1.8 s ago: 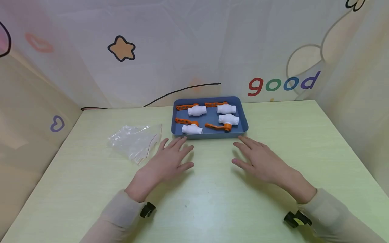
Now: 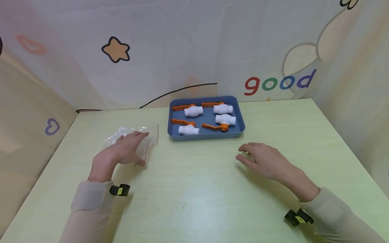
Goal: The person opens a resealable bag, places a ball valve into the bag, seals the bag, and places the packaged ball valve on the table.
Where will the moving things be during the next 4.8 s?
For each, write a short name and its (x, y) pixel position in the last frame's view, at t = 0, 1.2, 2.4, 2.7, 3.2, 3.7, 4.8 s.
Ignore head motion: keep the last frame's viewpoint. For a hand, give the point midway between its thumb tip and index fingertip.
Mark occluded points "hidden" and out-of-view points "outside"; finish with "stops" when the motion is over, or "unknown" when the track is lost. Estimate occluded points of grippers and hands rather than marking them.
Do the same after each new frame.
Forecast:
clear resealable plastic bag: (131, 145) (147, 146) (183, 155) (189, 157) (193, 159) (200, 159) (201, 158)
left hand: (153, 146) (168, 145) (199, 154) (204, 157) (208, 158) (207, 156) (204, 157)
right hand: (237, 153) (231, 153) (213, 157) (211, 158) (211, 158) (214, 154) (214, 152)

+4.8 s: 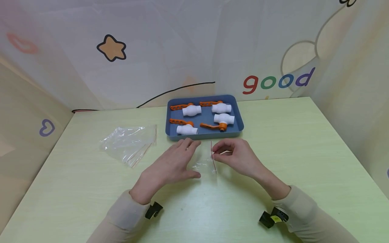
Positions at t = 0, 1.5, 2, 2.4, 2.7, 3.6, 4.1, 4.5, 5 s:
right hand: (213, 152) (220, 141) (224, 129) (223, 123) (224, 120) (225, 123) (225, 121) (225, 117) (230, 113)

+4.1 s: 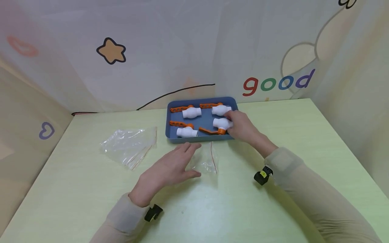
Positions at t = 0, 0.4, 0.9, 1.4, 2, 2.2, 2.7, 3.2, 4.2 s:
clear resealable plastic bag: (201, 159) (202, 159) (202, 158) (198, 154) (193, 149) (192, 148) (193, 147) (195, 147) (200, 149)
white ball valve with orange handle: (222, 126) (222, 122) (225, 116) (230, 118) (234, 122) (232, 125) (226, 134) (220, 138) (213, 143)
left hand: (202, 157) (203, 158) (203, 157) (199, 153) (195, 149) (194, 148) (195, 148) (197, 147) (203, 149)
right hand: (226, 123) (226, 119) (230, 115) (237, 115) (240, 118) (239, 121) (233, 129) (228, 133) (221, 138)

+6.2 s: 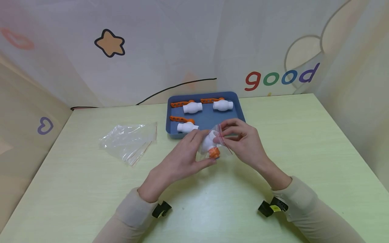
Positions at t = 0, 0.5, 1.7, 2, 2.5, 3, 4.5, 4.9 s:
left hand: (214, 145) (210, 143) (209, 134) (200, 129) (198, 136) (201, 139) (206, 139) (208, 139)

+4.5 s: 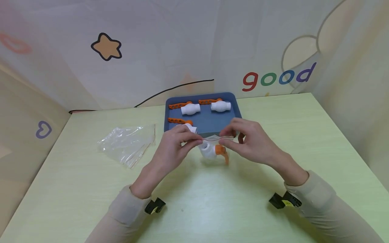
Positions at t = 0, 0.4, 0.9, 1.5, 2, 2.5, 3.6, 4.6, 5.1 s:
left hand: (204, 141) (205, 140) (208, 143) (207, 143) (209, 144) (209, 144) (211, 145) (205, 146) (205, 143)
right hand: (221, 140) (219, 140) (220, 141) (215, 144) (216, 144) (216, 145) (223, 145) (225, 141) (228, 134)

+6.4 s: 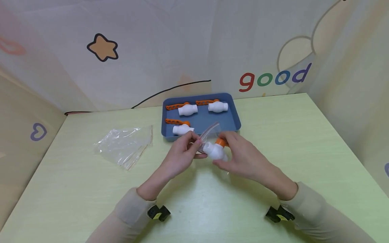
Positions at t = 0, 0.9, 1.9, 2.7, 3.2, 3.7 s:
clear resealable plastic bag: (216, 147) (235, 140) (271, 128) (279, 124) stops
white ball valve with orange handle: (216, 150) (238, 143) (272, 131) (282, 126) stops
left hand: (204, 141) (197, 146) (172, 137) (154, 130) (152, 137) (153, 139)
right hand: (217, 149) (237, 142) (270, 133) (278, 126) (276, 121) (263, 124)

